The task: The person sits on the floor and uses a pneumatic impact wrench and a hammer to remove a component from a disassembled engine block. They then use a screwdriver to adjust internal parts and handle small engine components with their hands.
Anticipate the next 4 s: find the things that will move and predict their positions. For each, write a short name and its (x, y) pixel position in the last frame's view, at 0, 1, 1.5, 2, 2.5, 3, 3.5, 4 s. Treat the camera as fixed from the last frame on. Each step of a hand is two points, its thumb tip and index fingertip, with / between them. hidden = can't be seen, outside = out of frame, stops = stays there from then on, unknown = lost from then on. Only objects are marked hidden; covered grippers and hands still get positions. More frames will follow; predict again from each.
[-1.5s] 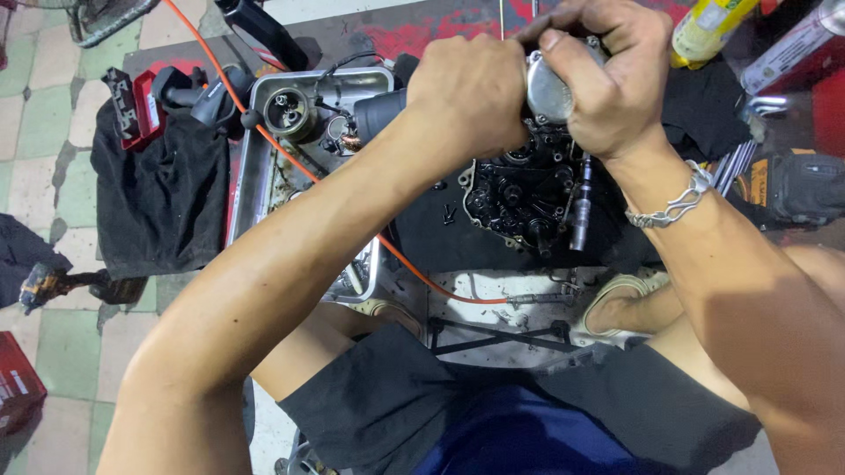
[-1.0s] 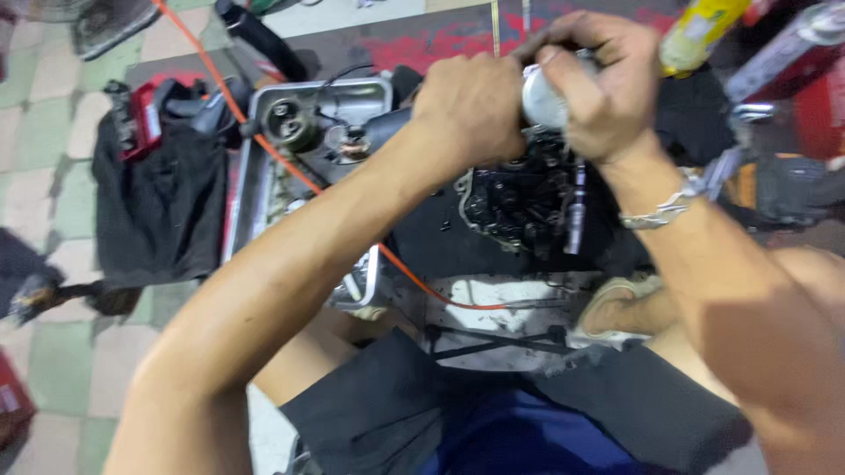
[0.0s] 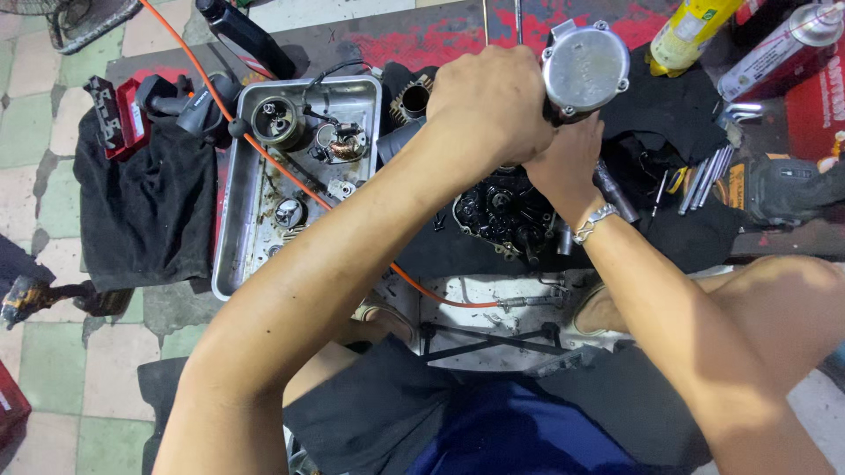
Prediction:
cordless impact driver with silver end cap: (568, 77) (556, 90) (552, 88) (549, 75) (585, 22) (343, 130) (368, 204) (379, 218)
small oily oil pump: hidden hidden hidden hidden (551, 102) (587, 121) (562, 145) (535, 156)
left hand: (523, 138)/(509, 99) (520, 147)/(499, 108) (520, 151)/(498, 114) (523, 143)/(497, 95) (547, 64)/(545, 44) (369, 186)/(351, 156) (359, 218)/(346, 198) (362, 234)/(351, 202)
right hand: (505, 137)/(546, 87) (541, 146)/(542, 128) (519, 142)/(527, 110) (528, 128)/(535, 99) (541, 123)/(571, 86) (601, 112)/(592, 100) (586, 132)/(563, 135) (553, 153)/(535, 138)

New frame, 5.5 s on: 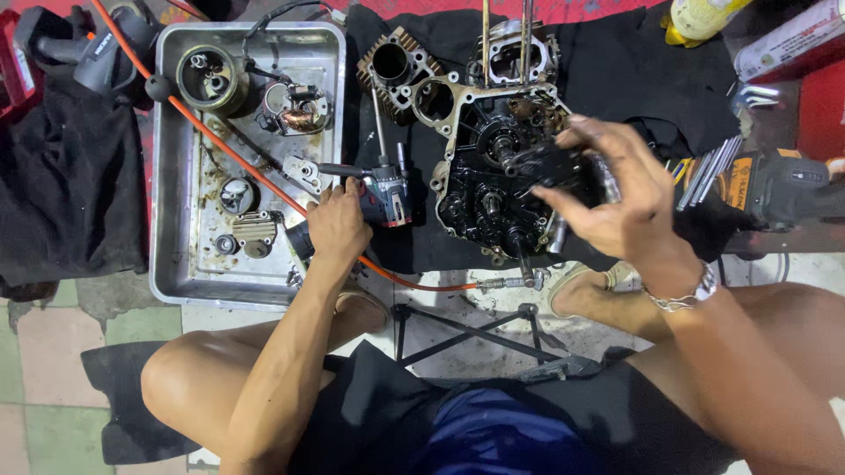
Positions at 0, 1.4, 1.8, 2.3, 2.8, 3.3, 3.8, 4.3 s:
cordless impact driver with silver end cap: (378, 201) (373, 199) (378, 200) (374, 201) (355, 204) (314, 227) (335, 214) (335, 214)
small oily oil pump: (552, 169) (589, 134) (627, 122) (607, 133) (532, 194) (506, 215) (511, 213) (514, 217)
left hand: (355, 223)/(350, 179) (353, 224)/(340, 181) (356, 224)/(343, 183) (355, 226)/(340, 181) (331, 213)/(326, 182) (383, 208)/(379, 191) (408, 208)/(406, 208) (406, 209)/(408, 199)
right hand: (538, 187)/(572, 121) (581, 155)/(636, 91) (669, 110)/(622, 112) (632, 132)/(618, 101) (533, 213)/(543, 159) (512, 240)/(521, 172) (519, 237)/(538, 165) (517, 241)/(538, 171)

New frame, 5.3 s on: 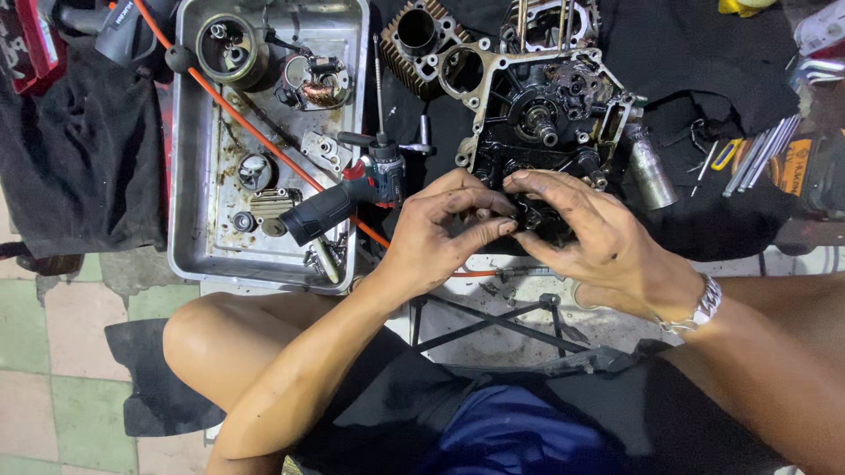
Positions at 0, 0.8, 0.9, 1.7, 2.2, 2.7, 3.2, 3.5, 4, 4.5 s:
small oily oil pump: (528, 214) (513, 227) (515, 229) (519, 239) (506, 211) (503, 201) (503, 206) (498, 207) (505, 211) (505, 213)
left hand: (509, 230)/(507, 208) (505, 226)/(506, 210) (507, 232)/(509, 210) (497, 244)/(510, 220) (488, 206)/(481, 185) (478, 205)/(470, 183) (484, 209)/(482, 193) (478, 208)/(479, 196) (484, 218)/(485, 200) (487, 217)/(488, 201)
right hand: (521, 253)/(521, 176) (510, 253)/(508, 178) (509, 255)/(510, 176) (515, 263)/(499, 176) (506, 236)/(531, 167) (507, 231)/(512, 178) (516, 235)/(511, 190) (512, 237)/(510, 193) (516, 239)/(511, 195) (519, 235)/(512, 192)

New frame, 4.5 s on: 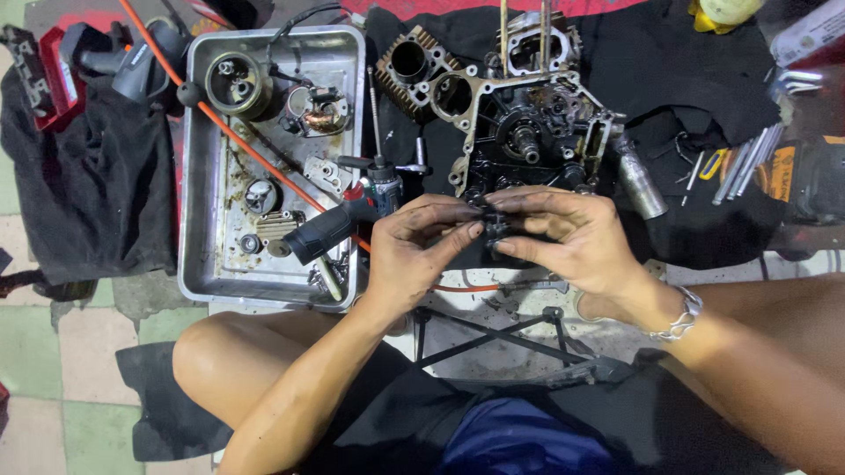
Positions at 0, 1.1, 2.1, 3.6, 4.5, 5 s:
left hand: (476, 231)/(476, 216) (466, 235)/(469, 218) (468, 231)/(467, 211) (467, 228)/(472, 220) (464, 223)/(462, 244) (469, 233)/(471, 227)
right hand: (508, 247)/(499, 206) (507, 246)/(495, 208) (513, 242)/(504, 204) (496, 257)/(495, 222) (488, 264)/(485, 227) (494, 263)/(493, 226)

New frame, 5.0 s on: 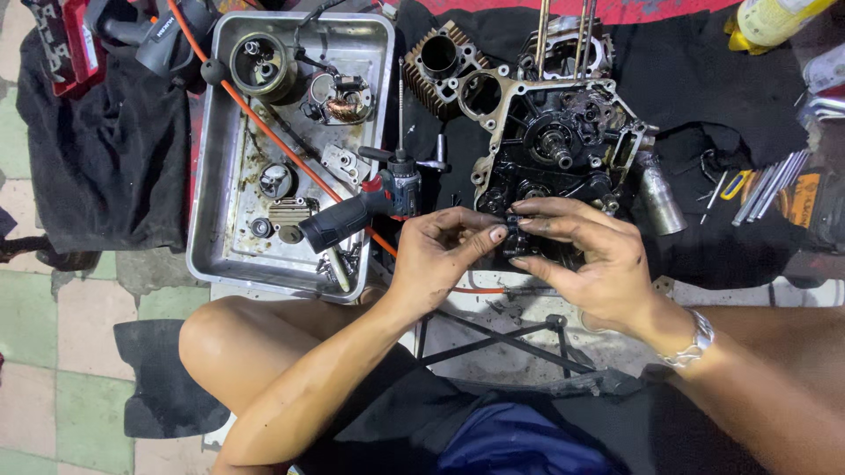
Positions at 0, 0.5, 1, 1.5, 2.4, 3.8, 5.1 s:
small oily oil pump: (515, 236) (515, 239) (512, 239) (510, 239) (511, 238) (509, 250) (483, 279)
left hand: (497, 233)/(498, 227) (498, 240)/(499, 221) (494, 226)/(489, 232) (497, 235)/(497, 227) (494, 234)/(494, 227) (495, 241)/(492, 223) (473, 282)/(471, 267)
right hand: (521, 265)/(524, 228) (527, 261)/(527, 226) (526, 264)/(523, 228) (522, 266)/(519, 232) (521, 267)/(520, 233) (518, 277)/(517, 239) (492, 310)/(490, 272)

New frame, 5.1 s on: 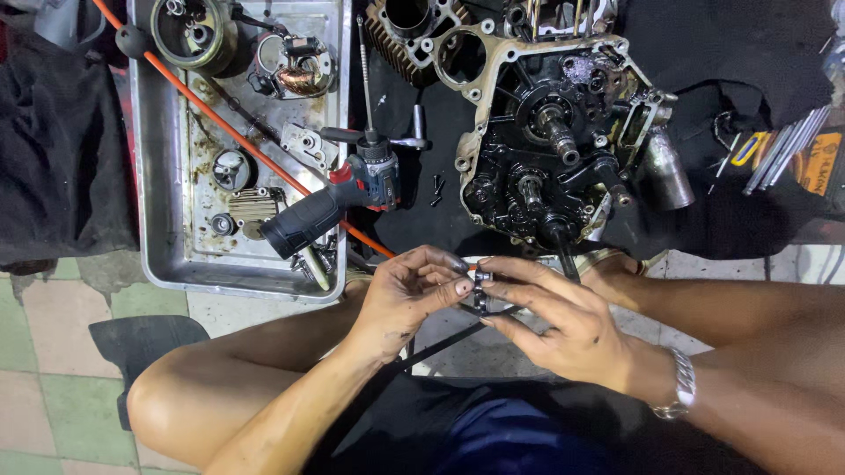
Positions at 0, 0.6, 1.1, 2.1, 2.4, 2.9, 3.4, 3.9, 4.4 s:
small oily oil pump: (478, 289) (479, 311) (475, 330) (372, 332) (274, 276) (312, 247) (287, 251) stops
left hand: (466, 289)/(463, 270) (463, 312)/(458, 291) (461, 332)/(452, 306) (378, 369)/(355, 323) (277, 297)/(253, 270) (312, 261)/(291, 241) (478, 372)/(469, 360) (719, 132)/(707, 76) (710, 108)/(697, 98)
right hand: (489, 325)/(485, 284) (485, 347)/(484, 304) (487, 363)/(480, 320) (396, 353)/(386, 302) (463, 288)/(416, 261) (488, 274)/(410, 258) (758, 137)/(785, 103) (726, 114)/(739, 91) (751, 110)/(743, 90)

